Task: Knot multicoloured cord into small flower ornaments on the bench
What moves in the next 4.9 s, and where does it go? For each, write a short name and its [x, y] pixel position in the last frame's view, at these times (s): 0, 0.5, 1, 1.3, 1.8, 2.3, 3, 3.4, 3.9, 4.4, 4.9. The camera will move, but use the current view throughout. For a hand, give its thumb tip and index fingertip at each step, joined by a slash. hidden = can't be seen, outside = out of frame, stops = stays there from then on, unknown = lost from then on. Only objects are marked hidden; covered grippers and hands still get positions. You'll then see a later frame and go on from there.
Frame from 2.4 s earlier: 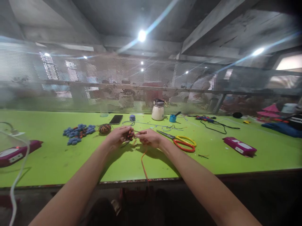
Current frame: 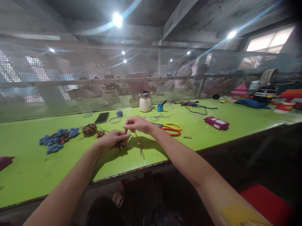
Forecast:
multicoloured knotted cord flower ornament: [121, 144] [121, 138] [121, 138] [120, 138] [123, 136] [128, 136] [125, 135] stops
left hand: [131, 135]/[127, 141] [125, 128]/[125, 133] [125, 128]/[126, 133] [126, 128]/[126, 134] [127, 130]/[126, 130] [127, 131]/[126, 133] [126, 130]/[126, 131] [126, 128]/[125, 129] [126, 128]/[127, 127] stops
right hand: [123, 129]/[126, 129] [125, 128]/[126, 130] [126, 133]/[122, 129] [127, 131]/[129, 131] [129, 132]/[129, 132] [125, 132]/[128, 132] [127, 131]/[128, 131] [126, 129]/[126, 128] [126, 130]/[125, 129] [126, 129]/[127, 129] [132, 126]/[129, 125]

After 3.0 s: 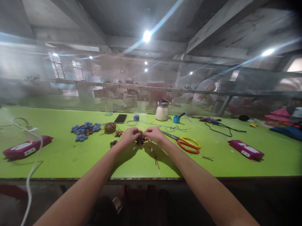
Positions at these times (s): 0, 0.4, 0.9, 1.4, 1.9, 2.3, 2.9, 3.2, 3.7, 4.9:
multicoloured knotted cord flower ornament: [141, 139] [139, 140] [139, 140] [139, 139] [139, 139] [139, 139] [138, 140] [138, 140] [140, 148] [136, 137]
left hand: [143, 134]/[142, 135] [143, 133]/[142, 134] [143, 133]/[144, 132] [143, 132]/[144, 130] [143, 133]/[143, 131] [142, 132]/[143, 131] [142, 133]/[142, 132] [142, 134]/[142, 133] [147, 142]/[146, 142] [137, 126]/[138, 129]
right hand: [143, 135]/[144, 136] [143, 134]/[143, 132] [143, 135]/[143, 134] [143, 134]/[143, 134] [148, 132]/[146, 130] [143, 136]/[142, 136] [152, 139]/[148, 136] [145, 132]/[143, 127] [147, 132]/[147, 133] [140, 139]/[142, 139]

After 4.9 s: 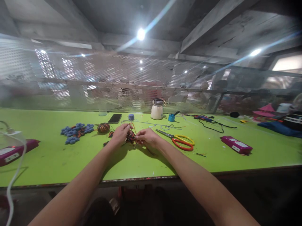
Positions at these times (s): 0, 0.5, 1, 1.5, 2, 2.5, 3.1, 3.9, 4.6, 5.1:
multicoloured knotted cord flower ornament: [131, 137] [128, 139] [129, 140] [132, 140] [140, 138] [134, 134] [134, 135] [136, 137] [135, 134] [136, 134]
left hand: [131, 126]/[133, 129] [130, 125]/[130, 129] [129, 128]/[129, 130] [134, 127]/[134, 129] [140, 133]/[138, 128] [139, 136]/[136, 126] [139, 136]/[138, 126] [140, 138]/[140, 125] stops
right hand: [135, 139]/[136, 139] [130, 145]/[132, 146] [133, 144]/[133, 146] [138, 139]/[138, 139] [139, 133]/[140, 134] [140, 129]/[142, 131] [141, 126]/[140, 126] [142, 129]/[144, 131] [142, 135]/[142, 136] [142, 129]/[142, 131]

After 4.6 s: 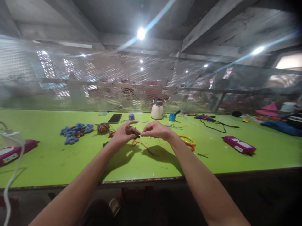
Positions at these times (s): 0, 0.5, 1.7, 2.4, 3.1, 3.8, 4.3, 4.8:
multicoloured knotted cord flower ornament: [135, 134] [135, 134] [139, 141] [133, 133] [131, 133] [136, 138] [136, 138] [137, 141]
left hand: [139, 136]/[139, 123] [141, 137]/[140, 124] [142, 142]/[141, 124] [139, 135]/[136, 120] [135, 136]/[137, 124] [140, 143]/[142, 127] [140, 140]/[141, 125] [142, 142]/[140, 137]
right hand: [141, 135]/[142, 136] [141, 129]/[142, 131] [140, 136]/[138, 136] [146, 128]/[144, 129] [140, 130]/[139, 132] [139, 126]/[139, 129] stops

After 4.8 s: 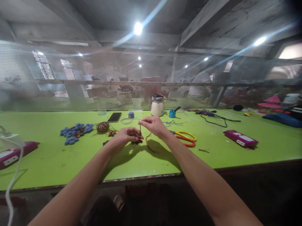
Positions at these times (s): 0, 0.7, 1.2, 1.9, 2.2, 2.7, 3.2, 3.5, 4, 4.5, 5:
multicoloured knotted cord flower ornament: [137, 139] [134, 133] [133, 131] [136, 135] [136, 136] [137, 137] [136, 134] [137, 133] [132, 129] [125, 127] [120, 124]
left hand: [141, 139]/[140, 135] [139, 133]/[136, 130] [139, 132]/[132, 128] [141, 134]/[136, 129] [142, 134]/[139, 130] [141, 134]/[142, 130] [140, 131]/[140, 127] [139, 130]/[137, 129] [134, 125]/[131, 124] [128, 124]/[125, 122] [122, 122]/[120, 121]
right hand: [139, 123]/[138, 124] [141, 126]/[142, 129] [139, 124]/[142, 130] [138, 125]/[140, 126] [138, 125]/[139, 126] [137, 126]/[134, 124] [140, 127]/[142, 130] [138, 128]/[141, 130] [135, 132]/[138, 134] [130, 140]/[133, 143] [129, 145]/[134, 149]

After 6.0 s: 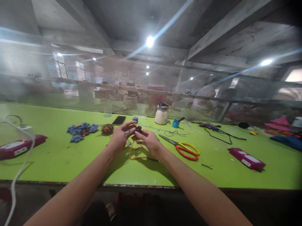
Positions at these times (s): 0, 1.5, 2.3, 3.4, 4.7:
multicoloured knotted cord flower ornament: [137, 130] [137, 133] [134, 134] [126, 125] [132, 129]
left hand: [137, 128]/[135, 123] [141, 133]/[140, 133] [136, 133]/[137, 132] [127, 122]/[127, 122] [135, 128]/[135, 128]
right hand: [137, 132]/[135, 132] [140, 137]/[140, 138] [149, 125]/[145, 126] [152, 136]/[155, 133] [143, 137]/[142, 137]

